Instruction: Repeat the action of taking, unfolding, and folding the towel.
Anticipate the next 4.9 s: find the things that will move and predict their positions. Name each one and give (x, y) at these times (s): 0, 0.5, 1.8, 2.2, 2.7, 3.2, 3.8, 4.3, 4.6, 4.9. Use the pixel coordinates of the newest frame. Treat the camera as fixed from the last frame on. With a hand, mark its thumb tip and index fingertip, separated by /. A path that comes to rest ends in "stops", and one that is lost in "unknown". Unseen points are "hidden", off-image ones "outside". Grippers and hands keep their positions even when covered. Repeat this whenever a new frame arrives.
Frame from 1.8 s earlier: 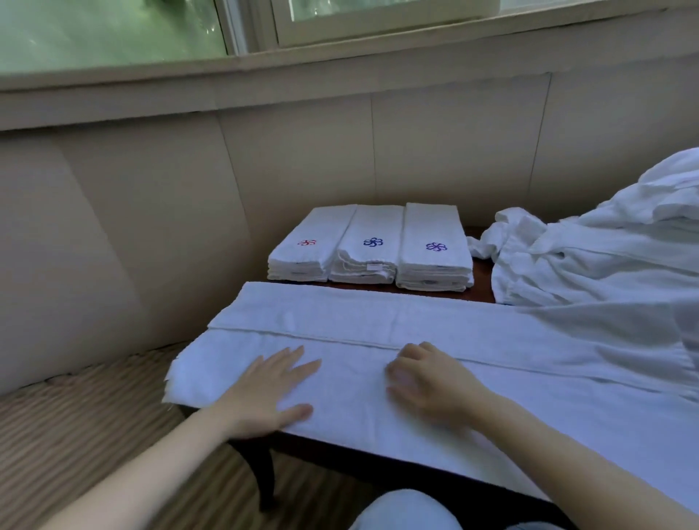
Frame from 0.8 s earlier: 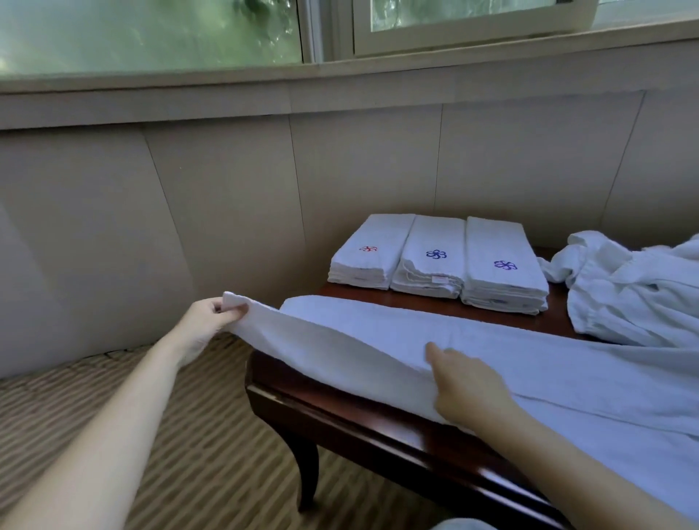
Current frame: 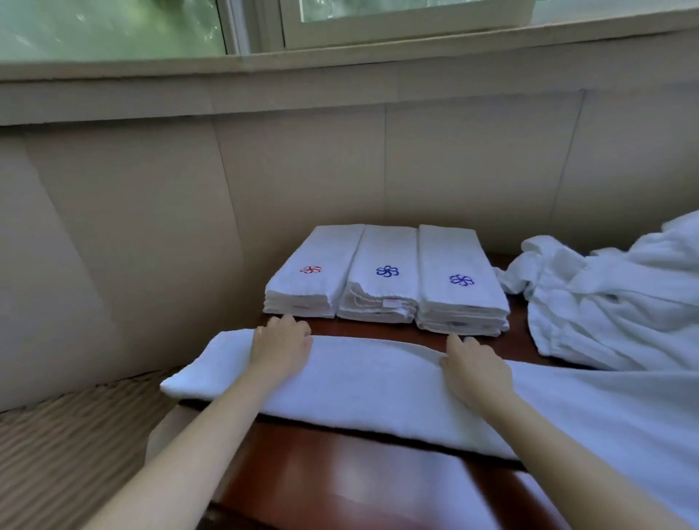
white towel with red flower logo: (437, 396) (462, 431) (508, 446) (532, 461) (621, 493) (639, 490) (627, 495) (585, 463) (580, 456) (601, 454)
left hand: (306, 329)/(306, 326) (439, 393)/(440, 363) (257, 338)/(241, 343) (459, 451)/(483, 415) (500, 425)/(489, 385) (497, 402)/(434, 382) (503, 441)/(482, 427) (458, 401)/(410, 355) (442, 382)/(392, 364) (436, 358)/(389, 324)
right hand: (447, 351)/(452, 346) outside (460, 426)/(462, 387) (539, 375)/(503, 382) outside outside outside (518, 408)/(511, 372) (531, 412)/(542, 379) (570, 410)/(588, 391)

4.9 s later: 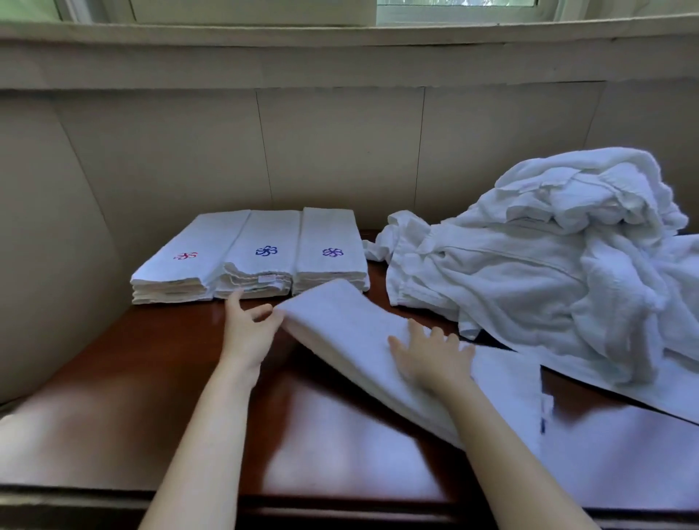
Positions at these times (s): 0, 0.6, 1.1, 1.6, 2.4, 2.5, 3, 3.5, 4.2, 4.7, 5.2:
white towel with red flower logo: (413, 366) (365, 386) (344, 390) (206, 219) (229, 247) (230, 246) (233, 252) (221, 251) (206, 233) stops
white towel with red flower logo: (584, 191) (584, 191) (584, 191) hidden hidden hidden hidden hidden (576, 181) (585, 188) (613, 185)
left hand: (286, 315)/(247, 293) (328, 336)/(325, 318) (318, 361)/(326, 309) (131, 140)/(154, 156) (158, 254)/(160, 242) (152, 255)/(161, 249) (163, 255)/(153, 237) (197, 262)/(218, 248) (428, 272)/(449, 269) (534, 228)/(541, 184) (554, 224)/(556, 191)
right hand: (394, 339)/(413, 324) (388, 351)/(388, 323) (369, 363)/(364, 315) (212, 169)/(215, 137) (213, 239)/(215, 241) (208, 225)/(211, 234) (216, 222)/(227, 216) (208, 258)/(208, 252) (554, 226)/(549, 186) (582, 212)/(587, 219) (622, 267)/(622, 270)

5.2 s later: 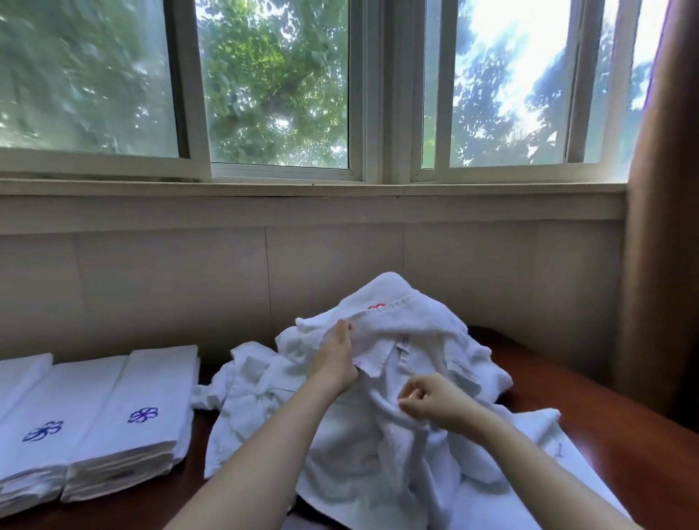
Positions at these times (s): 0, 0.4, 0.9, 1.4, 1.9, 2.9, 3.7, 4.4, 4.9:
white towel with red flower logo: (388, 322) (384, 354) outside outside outside outside outside outside outside
left hand: (350, 361)/(349, 329) (277, 396)/(303, 392) outside outside outside unknown
right hand: (401, 402)/(399, 407) (420, 388)/(422, 324) outside outside outside (225, 379)/(218, 337) outside outside/(266, 505) (324, 440)/(327, 432)

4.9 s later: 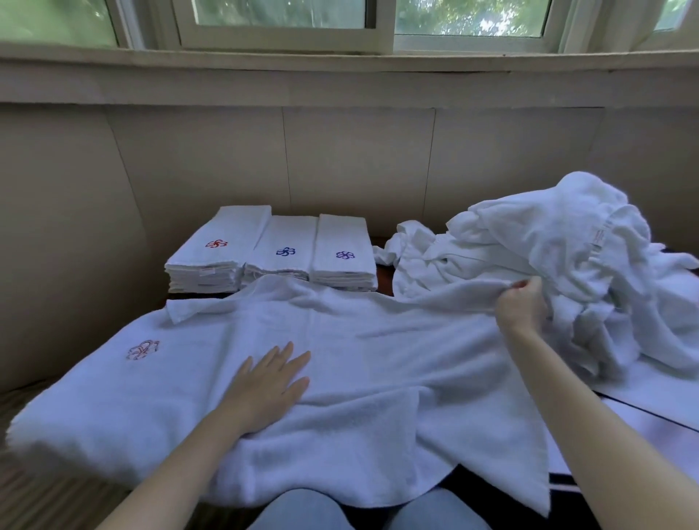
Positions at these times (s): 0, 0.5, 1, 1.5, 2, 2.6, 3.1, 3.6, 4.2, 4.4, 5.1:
white towel with red flower logo: (311, 382) (321, 389) (299, 369) (304, 381) (325, 385) (315, 369) (297, 381) (321, 380) (334, 384) (333, 385) (354, 377)
left hand: (303, 378)/(306, 349) (270, 343)/(263, 310) (136, 282)/(159, 278) (95, 335)/(118, 323) (186, 363)/(166, 345) (145, 350)/(141, 339) (342, 334)/(330, 323) (404, 349)/(394, 327) (406, 354)/(397, 331) (368, 339)/(360, 320) (353, 337)/(343, 316)
right hand: (512, 291)/(512, 288) (372, 320)/(374, 313) (415, 290)/(410, 286) (407, 288)/(404, 289) (381, 338)/(392, 344) (412, 318)/(414, 335) (388, 345)/(402, 325) (505, 331)/(533, 322) (499, 332)/(522, 312) (497, 325)/(511, 325) (514, 303)/(531, 274)

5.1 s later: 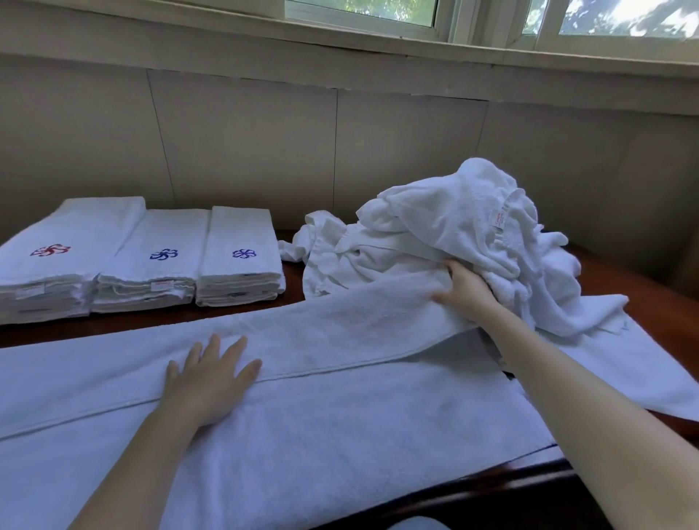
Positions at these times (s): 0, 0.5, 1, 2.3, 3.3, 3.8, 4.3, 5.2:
white towel with red flower logo: (262, 404) (263, 405) (248, 419) (229, 401) (206, 360) (221, 368) (237, 388) (291, 387)
left hand: (256, 357)/(244, 331) (259, 361)/(246, 332) (36, 407)/outside outside outside (201, 340)/(208, 324) (203, 327)/(204, 328) outside
right hand: (430, 293)/(442, 262) (324, 340)/(325, 311) (302, 333)/(306, 318) (119, 458)/(87, 423) (212, 317)/(235, 316) (411, 350)/(405, 357) (468, 359)/(473, 359) (277, 361)/(290, 329)

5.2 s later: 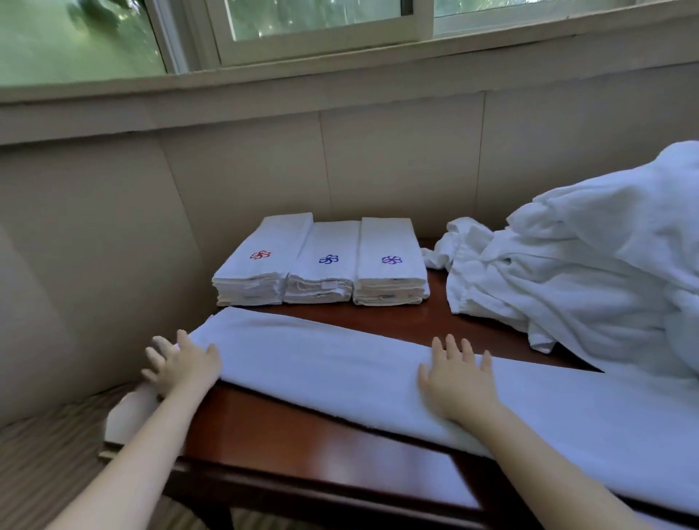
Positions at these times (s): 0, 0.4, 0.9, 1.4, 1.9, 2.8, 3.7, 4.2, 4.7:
white towel with red flower logo: (437, 388) (430, 395) (436, 383) (532, 401) (522, 410) (501, 404) (432, 403) (390, 379) (328, 238)
left hand: (209, 344)/(180, 333) (208, 341)/(202, 337) (381, 340)/(419, 331) (431, 341)/(451, 329) (418, 358)/(385, 360) (425, 368)/(406, 336) (392, 375)/(393, 339) (355, 339)/(378, 298) (308, 255)/(305, 255)
right hand: (425, 360)/(436, 332) (355, 371)/(357, 344) (474, 278)/(423, 299) (665, 360)/(659, 369) (691, 375)/(688, 384) (571, 374)/(559, 352) (450, 356)/(454, 339) (426, 330)/(417, 285) (351, 254)/(348, 254)

